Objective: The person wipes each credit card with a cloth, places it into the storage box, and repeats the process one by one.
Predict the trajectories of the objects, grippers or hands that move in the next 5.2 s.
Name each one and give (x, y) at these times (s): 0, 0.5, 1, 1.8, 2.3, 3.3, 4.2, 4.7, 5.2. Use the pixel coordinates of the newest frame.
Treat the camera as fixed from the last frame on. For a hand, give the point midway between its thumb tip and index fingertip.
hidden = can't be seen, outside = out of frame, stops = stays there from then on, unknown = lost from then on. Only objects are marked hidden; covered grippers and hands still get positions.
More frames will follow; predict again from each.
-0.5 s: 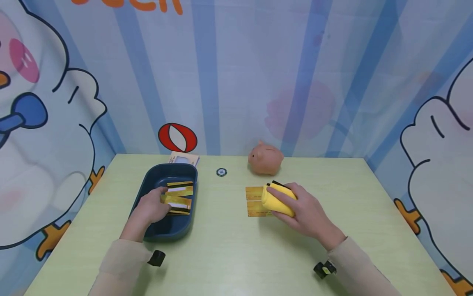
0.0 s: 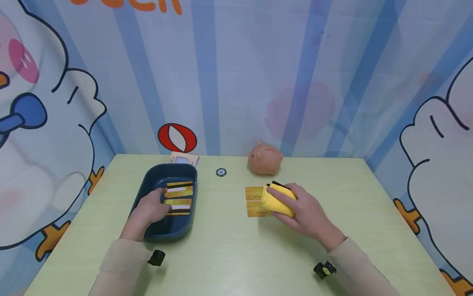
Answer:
folded yellow cloth: (278, 199) (280, 198) (281, 197) (280, 196) (281, 198) (279, 197) (263, 195) (253, 199) (251, 197)
gold credit card: (260, 209) (260, 209) (260, 209) (260, 208) (259, 211) (254, 212) (249, 207) (246, 203) (243, 199)
left hand: (172, 194) (181, 187) (224, 188) (249, 201) (249, 202) (246, 207) (241, 200) (245, 195) (244, 190)
right hand: (267, 198) (268, 196) (270, 195) (269, 195) (269, 195) (267, 195) (253, 195) (243, 199) (242, 197)

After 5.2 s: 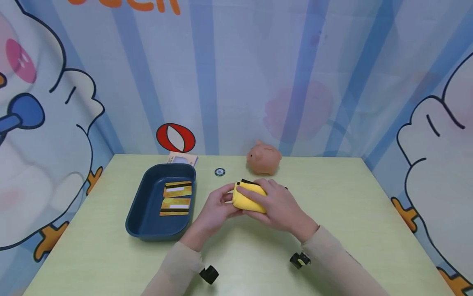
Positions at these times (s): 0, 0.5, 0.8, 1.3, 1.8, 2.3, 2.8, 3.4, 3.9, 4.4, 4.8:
folded yellow cloth: (250, 197) (257, 194) (262, 195) (269, 196) (273, 194) (273, 193) (273, 193) (272, 193) (265, 192) (247, 197) (245, 199)
left hand: (243, 189) (235, 185) (233, 184) (232, 186) (231, 188) (232, 191) (232, 191) (232, 192) (235, 192) stops
right hand: (241, 197) (248, 195) (252, 196) (257, 196) (262, 192) (262, 192) (261, 192) (260, 192) (254, 193) (239, 199) (234, 201)

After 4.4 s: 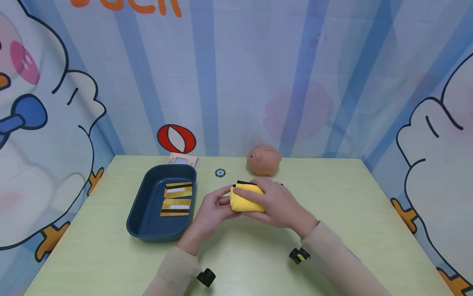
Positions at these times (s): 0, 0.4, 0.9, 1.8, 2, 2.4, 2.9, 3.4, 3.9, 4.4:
folded yellow cloth: (248, 197) (245, 199) (243, 196) (258, 195) (260, 195) (266, 195) (273, 196) stops
gold credit card: hidden hidden hidden (235, 195) (235, 195) (228, 192) (194, 188) (167, 204) (171, 221) (172, 223)
left hand: (238, 191) (237, 191) (235, 189) (229, 188) (227, 187) (217, 184) (186, 179) (162, 192) (167, 208) (168, 209)
right hand: (239, 199) (234, 201) (234, 197) (247, 196) (250, 195) (255, 195) (262, 196) stops

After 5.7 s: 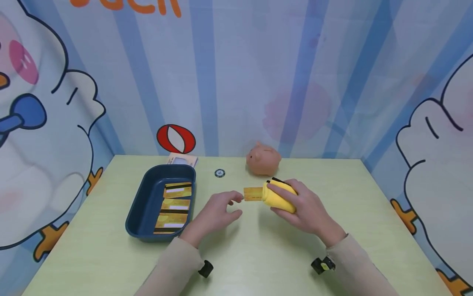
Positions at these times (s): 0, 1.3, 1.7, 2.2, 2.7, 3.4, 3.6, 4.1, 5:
folded yellow cloth: (279, 196) (276, 193) (275, 194) (273, 193) (271, 194) (262, 196) (259, 197) (254, 201) (262, 198)
gold credit card: (254, 194) (252, 201) (252, 205) (250, 207) (249, 210) (247, 204) (244, 206) (243, 203) (241, 198)
left hand: (242, 201) (246, 196) (245, 203) (243, 203) (242, 206) (243, 193) (244, 194) (246, 196) (237, 191)
right hand: (266, 194) (265, 193) (264, 193) (262, 192) (260, 194) (252, 196) (249, 198) (245, 201) (252, 199)

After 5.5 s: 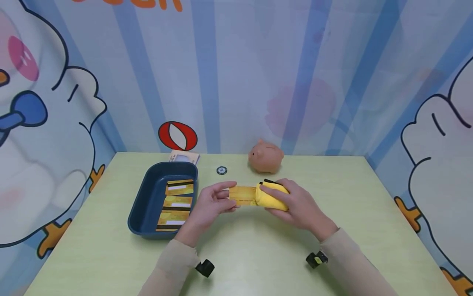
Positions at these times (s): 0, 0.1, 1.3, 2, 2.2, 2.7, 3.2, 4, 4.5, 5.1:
folded yellow cloth: (272, 196) (273, 195) (275, 193) (271, 194) (269, 194) (252, 194) (250, 195) (262, 196) (272, 194) (303, 190)
gold credit card: (244, 197) (244, 196) (243, 197) (244, 198) (245, 197) hidden hidden (237, 192) (230, 190) (187, 187)
left hand: (236, 188) (236, 188) (234, 190) (236, 194) (236, 194) (241, 190) (239, 187) (230, 185) (220, 182) (182, 177)
right hand: (261, 196) (262, 195) (264, 193) (260, 194) (258, 194) (243, 195) (241, 196) (252, 197) (261, 194) (292, 185)

